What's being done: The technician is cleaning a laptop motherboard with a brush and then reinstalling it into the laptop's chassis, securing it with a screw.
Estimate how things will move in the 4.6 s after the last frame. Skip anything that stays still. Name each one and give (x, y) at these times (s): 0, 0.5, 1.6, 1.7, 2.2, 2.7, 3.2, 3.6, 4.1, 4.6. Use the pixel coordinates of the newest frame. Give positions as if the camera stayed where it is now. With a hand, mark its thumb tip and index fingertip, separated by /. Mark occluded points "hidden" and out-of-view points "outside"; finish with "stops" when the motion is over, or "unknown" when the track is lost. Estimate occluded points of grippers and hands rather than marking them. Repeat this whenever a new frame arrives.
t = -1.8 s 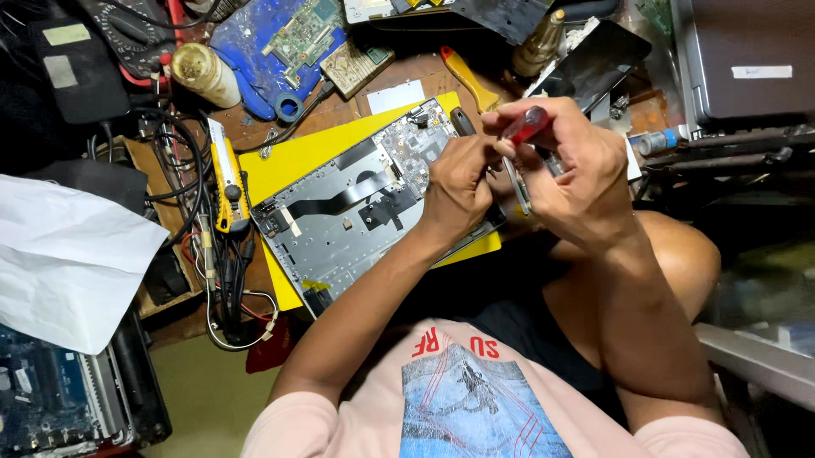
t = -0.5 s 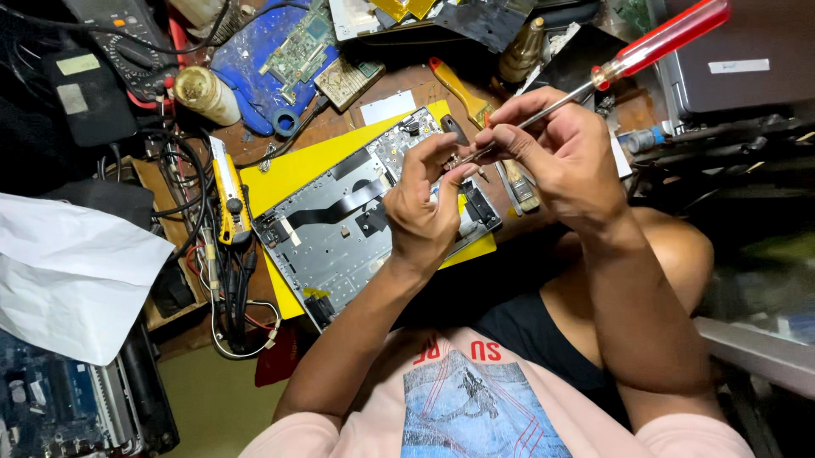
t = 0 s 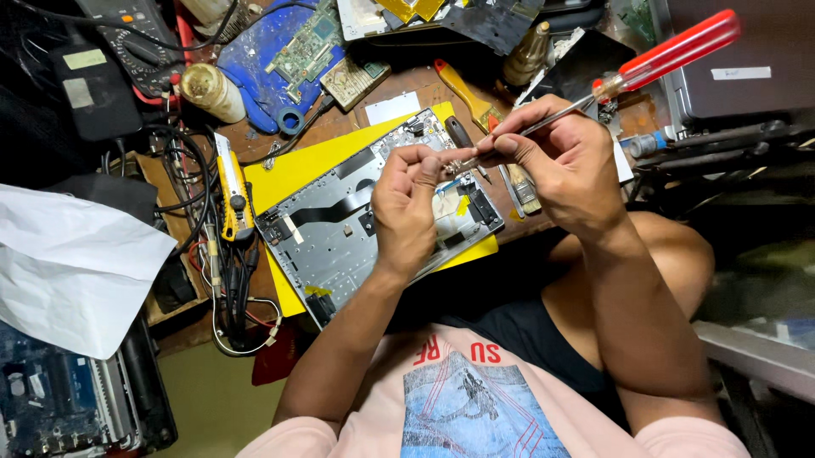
red-handled screwdriver: (599, 93) (618, 105) (597, 105) (596, 105) (594, 116) (588, 111) (587, 116) (585, 120) (586, 126) (583, 130)
left hand: (436, 155)/(442, 159) (418, 154)/(434, 157) (424, 159)/(436, 158) (427, 159)/(438, 160) (423, 155)/(430, 157) (432, 160)/(431, 150) (439, 162)/(429, 146) (434, 166)/(426, 149) (428, 169)/(421, 154) (429, 170)/(429, 157)
right hand: (498, 134)/(497, 137) (508, 127)/(513, 124) (500, 124)/(501, 125) (497, 125)/(499, 125) (493, 130)/(495, 129) (490, 133)/(492, 131) (488, 136)/(487, 135) (486, 138)/(487, 139) (489, 138)/(486, 140) (483, 145)/(485, 143)

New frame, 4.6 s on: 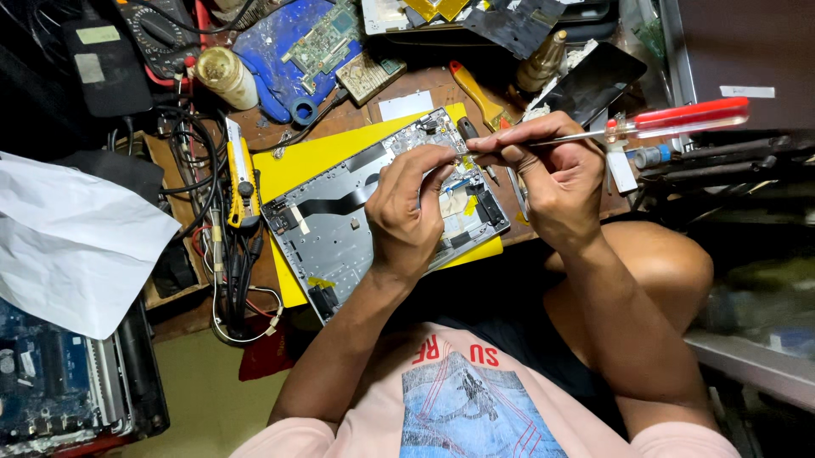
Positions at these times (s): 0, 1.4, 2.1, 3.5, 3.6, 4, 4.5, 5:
red-handled screwdriver: (604, 132) (601, 137) (584, 143) (530, 109) (522, 106) (490, 87) (474, 83) (486, 74)
open laptop chassis with motherboard: (385, 212) (385, 212) (385, 212) (365, 208) stops
left hand: (446, 165)/(449, 151) (424, 160)/(435, 164) (421, 162)/(428, 163) (414, 184)/(409, 158) (414, 184)/(408, 158) (411, 179)/(404, 159) (403, 179)/(399, 155) (393, 182)/(392, 148)
right hand: (504, 142)/(506, 141) (502, 143)/(503, 140) (490, 148)/(489, 147) (470, 113)/(464, 115) (465, 110)/(459, 113) (438, 97)/(433, 101) (420, 99)/(420, 102) (435, 88)/(430, 93)

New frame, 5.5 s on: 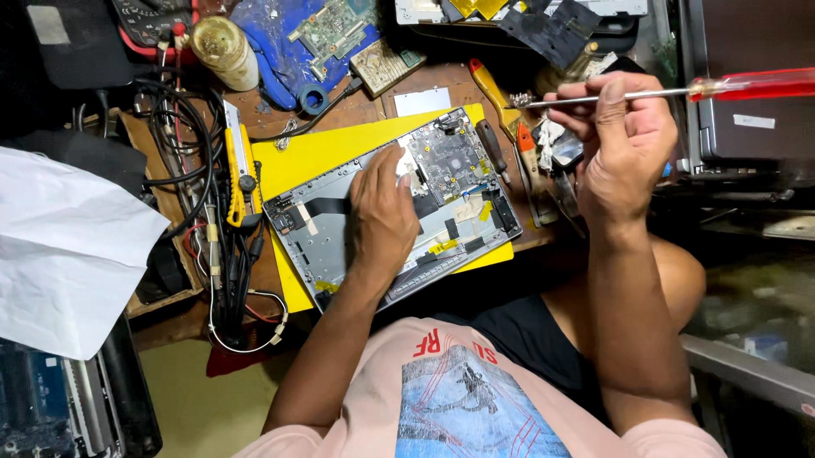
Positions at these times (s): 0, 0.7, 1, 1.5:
red-handled screwdriver: (685, 92) (565, 179) stops
left hand: (406, 180)/(399, 151) (370, 208)/(365, 192) (385, 201)/(377, 188) (401, 195)/(395, 182)
right hand: (612, 81)/(597, 82) (546, 168)/(523, 169) (546, 171)/(523, 172) (552, 175)/(525, 188)

